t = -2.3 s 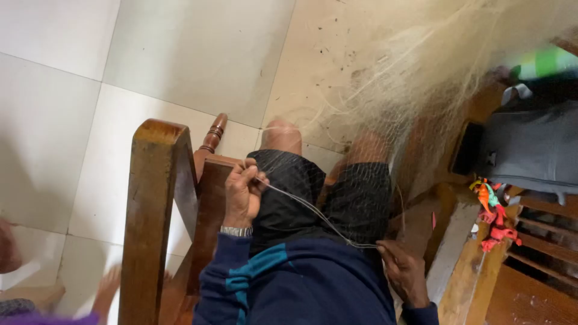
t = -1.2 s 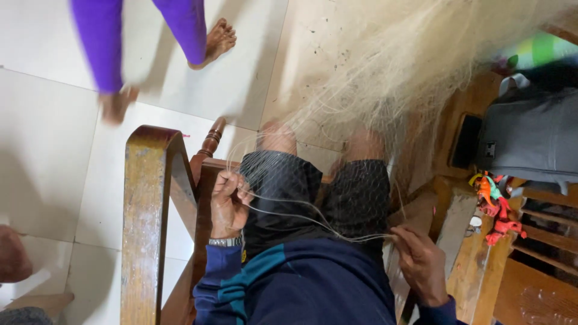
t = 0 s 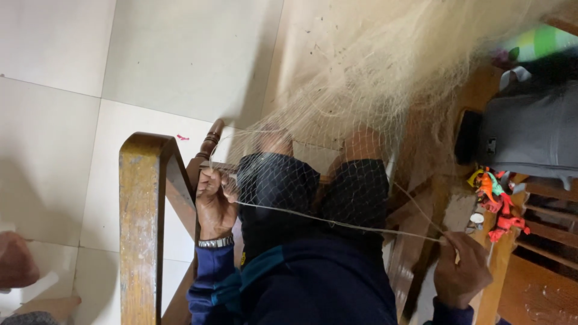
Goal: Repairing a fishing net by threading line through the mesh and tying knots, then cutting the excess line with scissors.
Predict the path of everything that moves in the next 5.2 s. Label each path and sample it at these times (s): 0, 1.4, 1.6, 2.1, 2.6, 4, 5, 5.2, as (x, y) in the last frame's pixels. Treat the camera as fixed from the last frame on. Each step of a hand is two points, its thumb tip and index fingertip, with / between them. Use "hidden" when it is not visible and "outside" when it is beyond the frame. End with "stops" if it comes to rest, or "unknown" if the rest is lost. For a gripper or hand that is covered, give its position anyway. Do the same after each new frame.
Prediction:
pale nylon fishing net: (397, 77) (401, 50) (405, 48) (389, 67) (379, 63) (383, 59) (381, 57) (379, 63)
left hand: (216, 175)/(216, 179) (325, 205)/(318, 208) (307, 176)/(298, 178) (202, 179)/(201, 187) (221, 185)/(223, 186) (291, 203)/(289, 206) (215, 178)/(215, 183) (211, 177)/(207, 180)
right hand: (449, 235)/(448, 233) (328, 229)/(322, 217) (344, 247)/(336, 248) (486, 228)/(482, 222) (487, 180)/(479, 183) (327, 230)/(324, 214) (419, 254)/(393, 226) (433, 216)/(431, 210)

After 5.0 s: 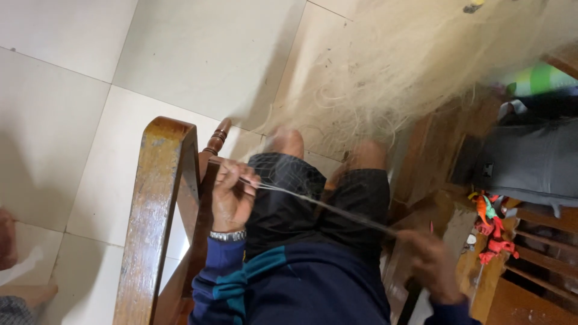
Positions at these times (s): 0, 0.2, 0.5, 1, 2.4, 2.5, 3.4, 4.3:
pale nylon fishing net: (406, 72) (405, 77) (410, 76) (406, 77) (404, 73) (403, 72) (412, 80) (414, 83)
left hand: (237, 169)/(235, 174) (233, 167)/(229, 169) (231, 161)/(229, 164) (260, 186)/(262, 188) (299, 212)/(290, 208) (292, 205)/(284, 201) (228, 178)/(222, 173) (233, 185)/(229, 181)
right hand: (421, 265)/(399, 235) (440, 228)/(437, 222) (472, 211)/(467, 208) (462, 201)/(463, 190) (320, 228)/(318, 222) (329, 232)/(326, 222) (498, 224)/(490, 251) (512, 234)/(507, 241)

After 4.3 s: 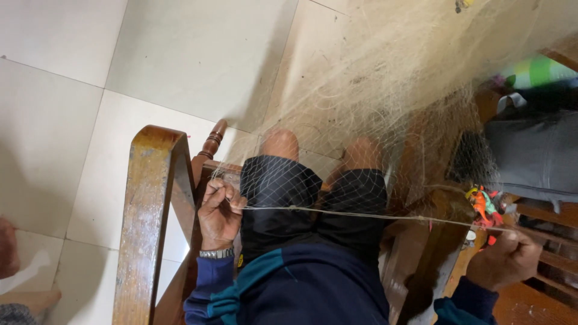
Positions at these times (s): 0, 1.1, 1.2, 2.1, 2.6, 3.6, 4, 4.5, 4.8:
pale nylon fishing net: (406, 81) (400, 73) (395, 73) (396, 71) (393, 80) (403, 80) (405, 65) (420, 71) (403, 62)
left hand: (225, 190)/(221, 187) (274, 212)/(272, 213) (270, 213)/(267, 215) (294, 215)/(291, 216) (253, 193)/(248, 191) (278, 208)/(278, 205) (290, 188)/(293, 189) (299, 185)/(301, 188) (271, 139)/(275, 146)
right hand: (509, 233)/(504, 239) (310, 234)/(313, 225) (318, 233)/(320, 216) (309, 243)/(306, 218) (361, 248)/(362, 243) (418, 248)/(416, 225) (371, 245)/(361, 230) (318, 228)/(314, 208) (364, 231)/(361, 210)

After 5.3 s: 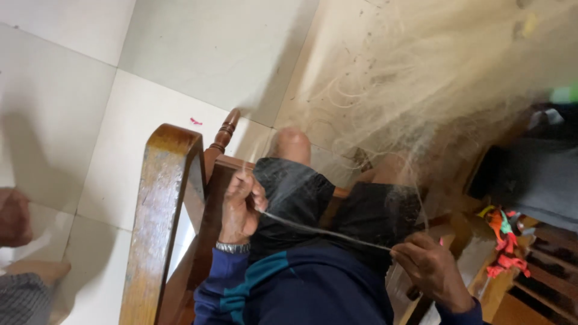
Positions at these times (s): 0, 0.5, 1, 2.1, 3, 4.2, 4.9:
pale nylon fishing net: (433, 81) (431, 87) (424, 94) (440, 90) (439, 107) (461, 102) (448, 103)
left hand: (250, 177)/(247, 183) (254, 184)/(254, 185) (256, 194)/(254, 195) (257, 197)/(254, 202) (256, 190)/(253, 193) (301, 179)/(296, 179) (248, 221)/(243, 225)
right hand: (394, 253)/(392, 252) (412, 249)/(412, 247) (407, 241)/(405, 238) (402, 262)/(395, 252) (398, 268)/(397, 262) (379, 290)/(374, 282) (390, 288)/(386, 271)

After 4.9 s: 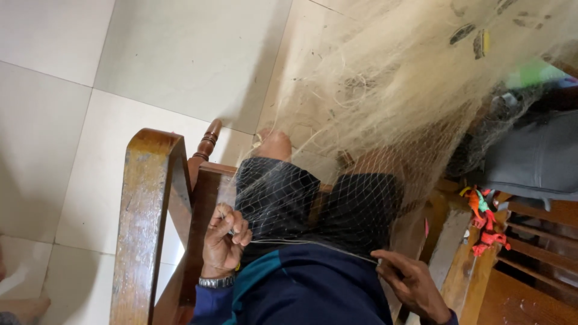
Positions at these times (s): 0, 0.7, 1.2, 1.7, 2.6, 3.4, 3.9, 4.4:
pale nylon fishing net: (406, 86) (408, 86) (403, 88) (403, 85) (417, 84) (418, 82) (416, 85) (404, 79)
left hand: (233, 216)/(229, 221) (253, 219)/(249, 221) (256, 213)/(256, 211) (292, 224)/(290, 222) (364, 232)/(361, 237) (366, 241)/(376, 230) (323, 196)/(337, 196) (312, 202)/(324, 206)
right hand: (378, 269)/(372, 252) (387, 263)/(382, 247) (421, 249)/(425, 240) (410, 239)/(412, 217) (381, 257)/(372, 243) (365, 244)/(361, 232) (330, 241)/(338, 218) (326, 247)/(325, 245)

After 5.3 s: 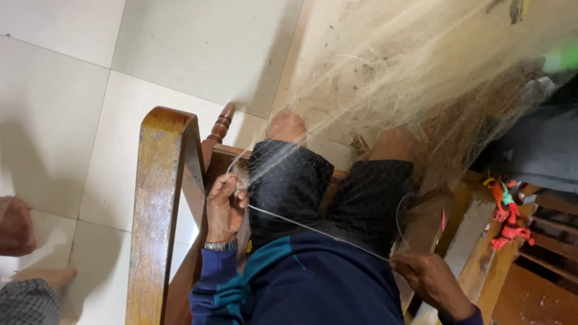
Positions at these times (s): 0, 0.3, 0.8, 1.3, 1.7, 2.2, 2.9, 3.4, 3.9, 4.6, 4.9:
pale nylon fishing net: (420, 77) (420, 79) (413, 69) (413, 67) (420, 65) (429, 60) (424, 65) (424, 66) (427, 62) (450, 67) (462, 68)
left hand: (232, 180)/(235, 180) (234, 177)/(236, 178) (270, 182)/(274, 181) (277, 181)/(281, 177) (295, 179)/(298, 179) (317, 184)/(317, 189) (242, 143)/(248, 151) (261, 159)/(275, 165) (257, 141)/(269, 157) (305, 150)/(305, 144) (410, 113)/(382, 136)
right hand: (391, 266)/(389, 263) (415, 270)/(430, 283) (541, 204)/(541, 194) (541, 167)/(522, 149) (512, 177)/(510, 167) (359, 216)/(363, 196) (411, 255)/(416, 262) (401, 259)/(394, 250) (515, 282)/(508, 286) (376, 273)/(360, 265) (370, 274)/(352, 267)

